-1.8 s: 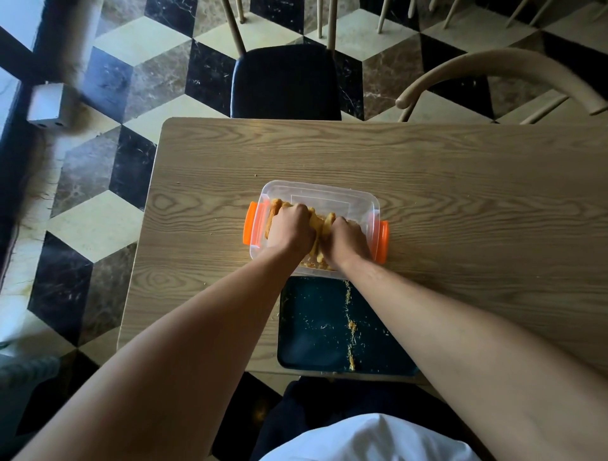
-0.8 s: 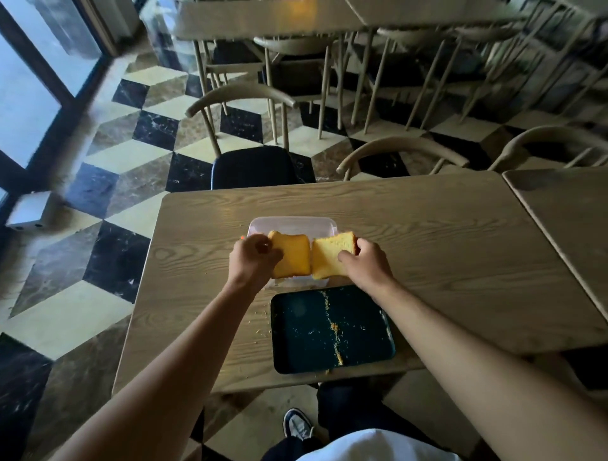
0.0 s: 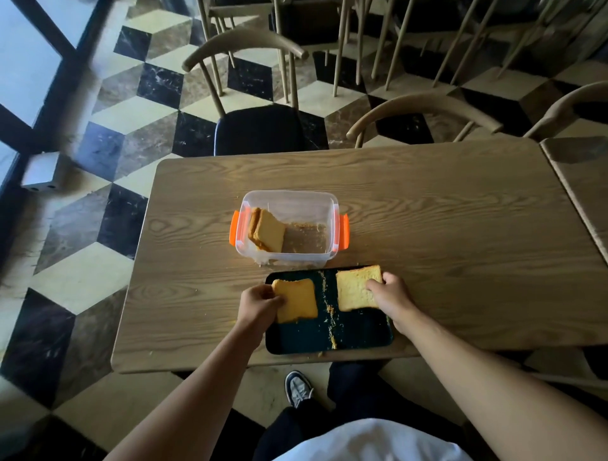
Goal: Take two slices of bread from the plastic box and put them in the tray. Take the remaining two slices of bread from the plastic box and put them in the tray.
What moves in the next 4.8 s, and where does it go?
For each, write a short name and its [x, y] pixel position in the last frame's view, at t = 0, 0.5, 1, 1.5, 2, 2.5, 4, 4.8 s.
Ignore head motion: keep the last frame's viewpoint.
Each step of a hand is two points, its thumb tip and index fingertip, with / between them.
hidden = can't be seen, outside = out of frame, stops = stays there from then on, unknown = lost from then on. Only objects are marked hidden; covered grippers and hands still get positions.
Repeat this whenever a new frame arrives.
slice of bread: [359, 288] [354, 284] [354, 285] [346, 288] stops
browned slice of bread: [256, 226] [256, 226] [256, 226] [256, 226] hidden hidden [270, 259] [301, 326]
slice of bread: [270, 231] [270, 231] [270, 231] [270, 231] [272, 221] [272, 220] [338, 245] [359, 321]
left hand: [285, 299]/[284, 293] [284, 288]/[281, 285] [281, 291]/[272, 286] [260, 257]/[262, 262] [254, 192]/[265, 217] [258, 202]/[264, 214] [259, 273]/[252, 257] [290, 336]/[284, 322]
right hand: [367, 282]/[368, 278] [361, 283]/[362, 276] [361, 287]/[373, 277] [350, 232]/[354, 227] [260, 220]/[274, 231] [256, 213]/[274, 225] [351, 250]/[351, 249] [368, 317]/[375, 301]

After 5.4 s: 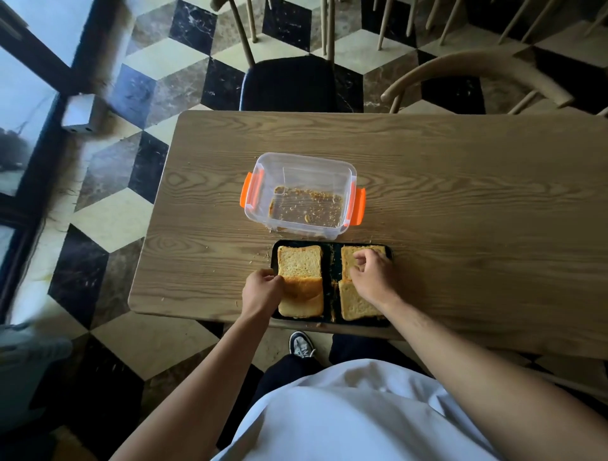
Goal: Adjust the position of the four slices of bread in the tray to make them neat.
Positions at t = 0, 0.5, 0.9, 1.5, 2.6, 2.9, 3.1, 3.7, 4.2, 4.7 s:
browned slice of bread: [301, 297] [302, 298] [302, 298] [302, 298] [296, 296] [293, 296] [289, 296] [294, 295] stops
left hand: [278, 284]/[284, 285] [275, 270]/[286, 271] [277, 258]/[285, 257] [276, 255]/[277, 251] [277, 291]/[276, 290] [274, 303]/[281, 292] [271, 305]/[279, 293] [322, 275]/[331, 270] [340, 272]/[348, 277] [342, 273]/[351, 279]
right hand: [350, 266]/[352, 257] [314, 263]/[325, 253] [308, 258]/[322, 250] [309, 258]/[322, 252] [308, 290]/[321, 281] [302, 292]/[315, 282] [299, 292]/[313, 282] [353, 278]/[360, 271] [373, 276]/[385, 265] [383, 280]/[390, 272]

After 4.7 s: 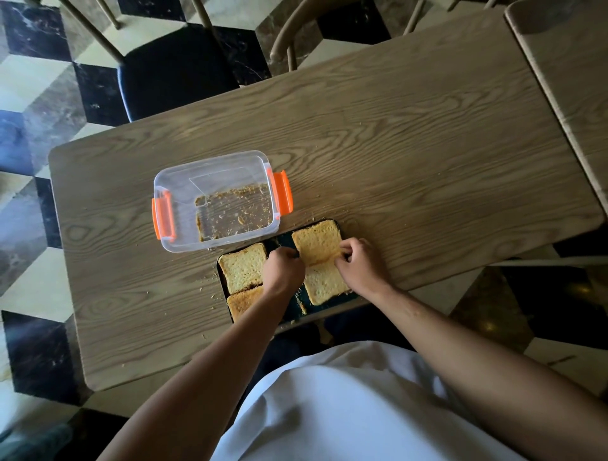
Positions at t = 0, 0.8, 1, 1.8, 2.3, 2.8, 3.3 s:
left hand: [294, 266]/[305, 269] [306, 283]/[313, 294] [308, 285]/[313, 291] [264, 293]/[252, 266] [270, 302]/[269, 271] [274, 312]/[274, 279] [272, 313]/[269, 276]
right hand: [337, 257]/[341, 245] [333, 271]/[339, 258] [334, 270]/[341, 256] [300, 275]/[302, 249] [308, 291]/[302, 257] [323, 296]/[301, 263] [305, 292]/[290, 262]

